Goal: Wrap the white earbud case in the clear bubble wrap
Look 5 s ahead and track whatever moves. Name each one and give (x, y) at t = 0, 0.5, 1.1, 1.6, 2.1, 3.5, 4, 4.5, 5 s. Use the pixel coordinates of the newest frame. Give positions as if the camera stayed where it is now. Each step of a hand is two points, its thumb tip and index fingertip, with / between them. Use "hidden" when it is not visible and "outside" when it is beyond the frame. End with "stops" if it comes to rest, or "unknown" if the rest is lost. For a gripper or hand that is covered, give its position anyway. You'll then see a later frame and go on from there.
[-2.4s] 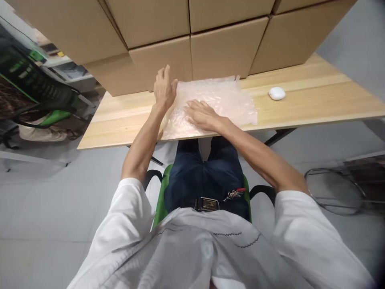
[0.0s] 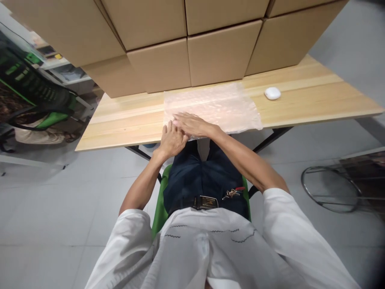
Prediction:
left hand: (188, 134)/(182, 123) (187, 133)/(178, 122) (188, 115)/(186, 105) (190, 115)/(183, 106) (190, 115)/(184, 107) (184, 110)/(178, 102) (187, 130)/(182, 118) (180, 140)/(177, 124) (176, 139)/(176, 126)
right hand: (172, 124)/(169, 118) (213, 108)/(221, 96) (177, 107)/(174, 103) (211, 98)/(216, 88) (184, 105)/(185, 99) (217, 108)/(225, 97) (199, 123)/(200, 110) (224, 117)/(226, 106) (257, 95)/(262, 83)

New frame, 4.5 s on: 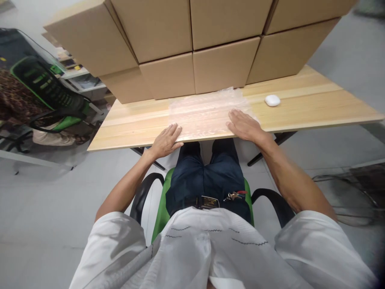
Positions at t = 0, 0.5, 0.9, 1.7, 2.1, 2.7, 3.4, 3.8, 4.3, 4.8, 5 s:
white earbud case: (273, 100) (274, 96) (271, 98) (188, 127) (190, 126) (189, 133) (199, 130) (203, 131) (208, 132) hidden hidden
clear bubble wrap sheet: (209, 114) (209, 114) (209, 114) (209, 114) (216, 114) (208, 112) (214, 109) stops
left hand: (184, 143)/(181, 128) (180, 142)/(180, 130) (185, 144)/(182, 129) (183, 143)/(186, 136) (181, 135)/(188, 130) (188, 143)/(190, 146) (195, 131)/(197, 135) (201, 126)/(200, 131) (211, 124)/(200, 128) (212, 123)/(199, 128) (212, 121)/(199, 128)
right hand: (226, 122)/(229, 112) (257, 102)/(262, 91) (264, 95)/(271, 97) (186, 129)/(185, 122) (191, 127)/(189, 122) (191, 137)/(183, 132) (197, 130)/(196, 131) (201, 137)/(198, 131) (214, 133)/(212, 135) (201, 138)/(194, 137) (203, 135)/(198, 134)

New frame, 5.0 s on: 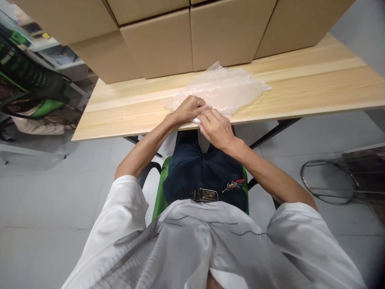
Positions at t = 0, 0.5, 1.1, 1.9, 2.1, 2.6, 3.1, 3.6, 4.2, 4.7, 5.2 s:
white earbud case: hidden hidden hidden (209, 113) (209, 111) (211, 112) (210, 110) (209, 108) (209, 103) hidden hidden
clear bubble wrap sheet: (219, 92) (221, 91) (215, 94) (208, 87) (207, 86) (206, 89) (205, 86) (208, 87) (205, 87) (202, 87) (199, 89)
right hand: (201, 122)/(195, 121) (201, 122)/(199, 120) (207, 124)/(201, 120) (207, 117)/(206, 117) (208, 114)/(207, 114) (220, 109)/(215, 107) (212, 114)/(206, 109) (206, 112)/(205, 110) (213, 99)/(216, 106) (214, 96)/(213, 103) (214, 96)/(213, 99)

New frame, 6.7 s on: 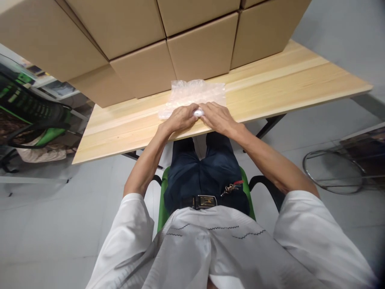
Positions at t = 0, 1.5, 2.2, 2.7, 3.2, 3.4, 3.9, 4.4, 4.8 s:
left hand: (194, 118)/(197, 112) (198, 114)/(197, 110) (195, 99)/(192, 100) (194, 101)/(195, 102) (194, 100)/(192, 105) (195, 99)/(192, 105) (201, 104)/(200, 93) (209, 109)/(204, 95) (201, 109)/(199, 98)
right hand: (202, 117)/(196, 110) (200, 113)/(199, 113) (203, 95)/(203, 98) (197, 103)/(196, 101) unknown

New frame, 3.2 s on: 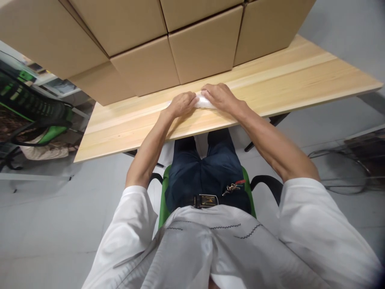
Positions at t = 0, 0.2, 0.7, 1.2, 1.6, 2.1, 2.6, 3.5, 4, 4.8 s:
clear bubble wrap sheet: (201, 101) (199, 100) (200, 100) (200, 99) (197, 98) (196, 96) (200, 90) (198, 100) (191, 103) hidden
left hand: (196, 98)/(194, 103) (197, 97)/(193, 103) (204, 102)/(202, 90) (211, 107)/(206, 93) (203, 107)/(201, 96) (194, 101)/(197, 95) (194, 87)/(199, 80) (192, 82)/(196, 89) (188, 92)/(185, 91) (201, 92)/(199, 97)

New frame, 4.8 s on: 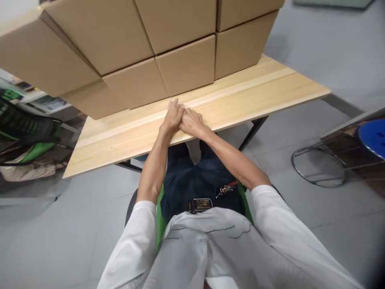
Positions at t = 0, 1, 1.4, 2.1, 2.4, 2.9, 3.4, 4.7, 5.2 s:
clear bubble wrap sheet: hidden (182, 114) (182, 115) (179, 110) (178, 109) (167, 113) stops
left hand: (188, 104)/(187, 108) (180, 109)/(181, 101) (181, 110)/(176, 98) (187, 111)/(183, 100) (185, 114)/(181, 102) (141, 96)/(143, 99) (131, 102)/(140, 122) (153, 117)/(158, 125) (155, 117)/(160, 124)
right hand: (177, 121)/(179, 110) (186, 125)/(186, 125) (188, 125)/(188, 126) (188, 125)/(187, 127) (187, 125)/(187, 127) (188, 125)/(187, 128) (190, 121)/(193, 129) unknown

